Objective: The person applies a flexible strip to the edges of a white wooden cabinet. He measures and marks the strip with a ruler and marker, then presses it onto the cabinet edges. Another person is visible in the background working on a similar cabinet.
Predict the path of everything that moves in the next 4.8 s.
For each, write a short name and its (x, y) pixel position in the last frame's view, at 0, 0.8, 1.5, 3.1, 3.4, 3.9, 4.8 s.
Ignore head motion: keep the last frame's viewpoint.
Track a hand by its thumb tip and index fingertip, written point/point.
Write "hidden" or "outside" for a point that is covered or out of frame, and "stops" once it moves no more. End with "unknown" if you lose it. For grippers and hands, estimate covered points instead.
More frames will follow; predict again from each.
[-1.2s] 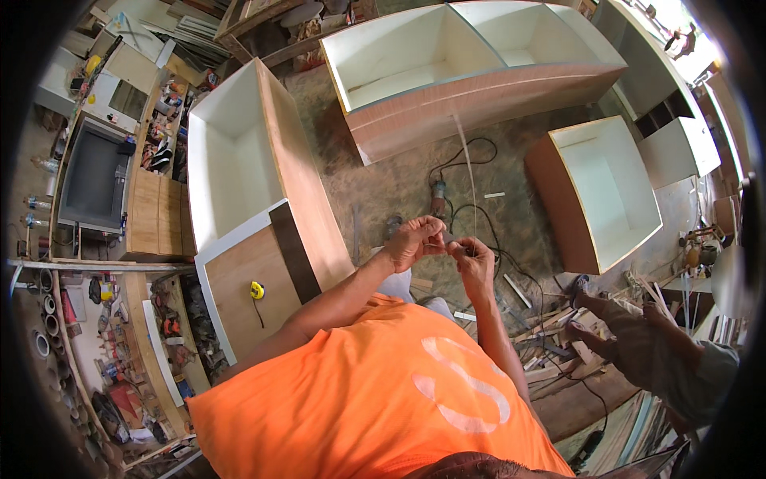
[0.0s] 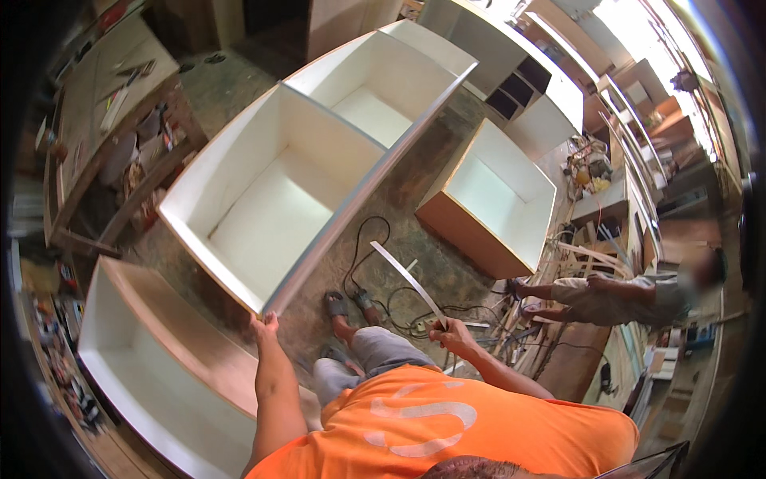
short edge banding strip: (408, 278) (414, 244) (390, 255) (360, 237) (308, 213) (386, 130) (429, 106)
long grey edge banding strip: (381, 168) (381, 168) (381, 168) (358, 192) (367, 184) (386, 155) (350, 42)
left hand: (248, 311)/(259, 312) (278, 315)/(280, 321) (270, 314)/(271, 317) (271, 301)/(276, 308) (274, 303)/(279, 311) (275, 280)/(281, 290) (192, 159)/(217, 177)
right hand: (432, 333)/(433, 332) (420, 306)/(422, 306) (403, 314)/(405, 314) (350, 281)/(351, 288) (319, 253)/(325, 269) (344, 186)/(338, 201) outside

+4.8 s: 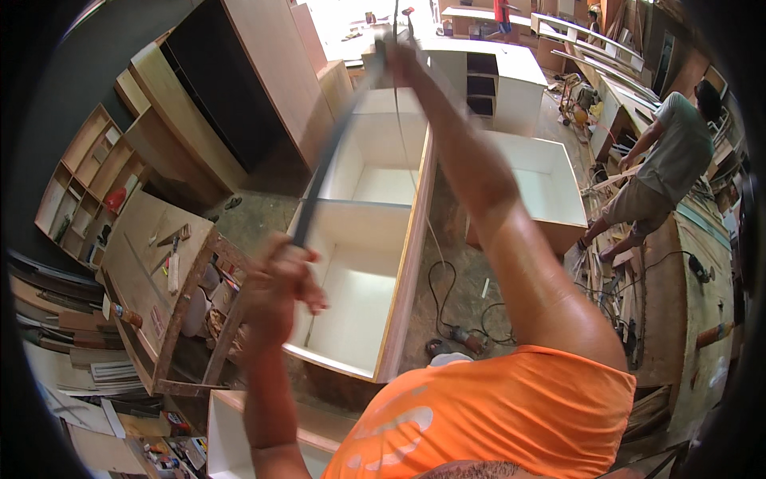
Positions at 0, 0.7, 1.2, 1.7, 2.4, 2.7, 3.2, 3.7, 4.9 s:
short edge banding strip: (408, 162) (298, 209) (217, 252) (173, 247) (132, 236) (128, 235) (147, 241) (160, 245) (169, 223)
long grey edge banding strip: (332, 146) (259, 215) (177, 277) (187, 267) (167, 261) (159, 263) (168, 252) (177, 223) (149, 248)
left hand: (296, 252)/(308, 258) (284, 447)/(292, 450) outside (272, 478)/(273, 477) (217, 436)/(220, 436) (210, 444)/(214, 445) (196, 417)/(198, 416) (164, 325)/(167, 327) (156, 333)/(159, 336)

